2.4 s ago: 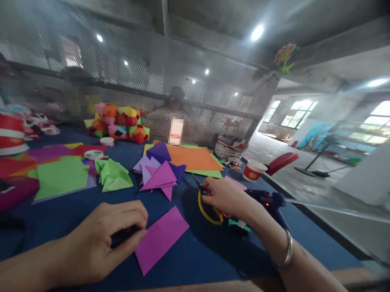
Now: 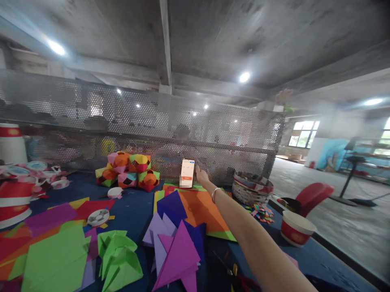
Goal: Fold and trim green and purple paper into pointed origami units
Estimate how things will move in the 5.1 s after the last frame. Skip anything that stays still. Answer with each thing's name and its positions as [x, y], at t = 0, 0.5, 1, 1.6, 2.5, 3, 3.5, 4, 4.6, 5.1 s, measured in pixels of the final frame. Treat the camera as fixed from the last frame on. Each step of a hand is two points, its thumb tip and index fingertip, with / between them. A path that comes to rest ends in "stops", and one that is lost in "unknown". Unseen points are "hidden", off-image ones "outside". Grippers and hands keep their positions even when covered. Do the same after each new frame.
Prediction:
right hand: [187, 168]/[191, 165] [182, 186]/[185, 182] outside outside outside outside outside outside outside outside

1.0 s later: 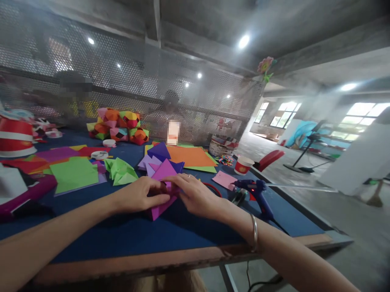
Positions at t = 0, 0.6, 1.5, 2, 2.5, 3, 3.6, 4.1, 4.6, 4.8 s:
magenta paper sheet: [165, 199] [171, 212] [174, 211] [172, 209] [171, 209] [171, 207] [171, 207] [170, 209] stops
right hand: [180, 192]/[160, 186] [188, 198]/[179, 209] [184, 225]/[183, 229] [174, 219]/[184, 222] [170, 221]/[184, 216] [171, 221]/[182, 217] [170, 223]/[183, 208] [179, 217]/[183, 208] [185, 212]/[184, 210] [185, 211]/[185, 211]

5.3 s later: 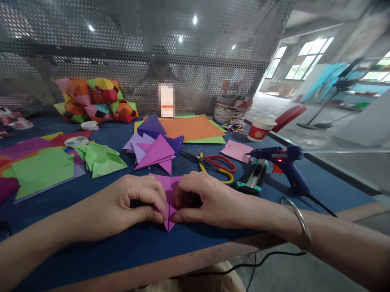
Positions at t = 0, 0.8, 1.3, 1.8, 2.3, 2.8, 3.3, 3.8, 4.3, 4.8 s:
left hand: [167, 215]/[167, 230] [166, 219]/[165, 235] [168, 217]/[167, 235] [165, 210]/[162, 225] [166, 212]/[164, 223] [174, 218]/[164, 222] [167, 213]/[166, 216] [170, 213]/[169, 212] [165, 204]/[156, 214] [164, 203]/[164, 205]
right hand: [169, 222]/[182, 210] [167, 226]/[182, 210] [168, 225]/[181, 212] [169, 224]/[181, 211] [165, 224]/[183, 209] [172, 215]/[179, 213] [179, 219]/[179, 229] [190, 233]/[168, 242] [192, 231]/[167, 244] [188, 222]/[167, 235]

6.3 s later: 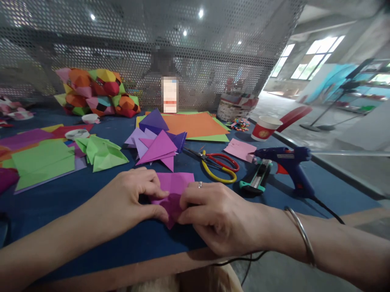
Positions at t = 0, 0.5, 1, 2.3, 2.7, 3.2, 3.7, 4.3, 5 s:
magenta paper sheet: [172, 197] [173, 196] [171, 195] [167, 192] [164, 195] [164, 195] [164, 195] [163, 195] [167, 195]
left hand: [174, 211]/[166, 210] [171, 209]/[159, 215] [167, 211]/[168, 201] [173, 246]/[169, 229] [167, 247]/[170, 232] [164, 250]/[173, 235] [166, 252]/[170, 240] [160, 265]/[173, 231] [171, 267]/[178, 229]
right hand: [186, 223]/[176, 230] [189, 220]/[178, 231] [190, 221]/[168, 230] [185, 220]/[163, 227] [167, 203]/[178, 205] [165, 206]/[177, 206] [166, 205]/[176, 203] [167, 203]/[178, 203] [172, 199]/[178, 189]

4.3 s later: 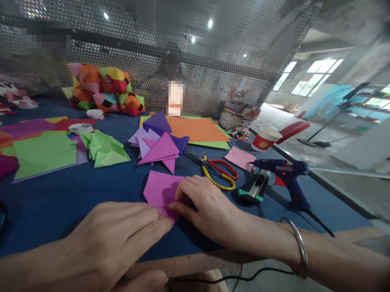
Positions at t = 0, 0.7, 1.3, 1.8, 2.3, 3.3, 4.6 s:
magenta paper sheet: [164, 196] [168, 197] [173, 196] [173, 198] [172, 198] [170, 198] [167, 200]
red and yellow handled scissors: [213, 168] [213, 168] [213, 168] [215, 163] [186, 204] [196, 183] [196, 168]
left hand: [159, 266]/[172, 234] [169, 270]/[177, 232] [158, 235]/[174, 236] [158, 227]/[181, 216] unknown
right hand: [166, 204]/[176, 206] [170, 201]/[177, 192] [190, 178]/[187, 176] [206, 169]/[203, 159] [173, 179]/[178, 197] [182, 164]/[191, 176] [182, 153]/[193, 164]

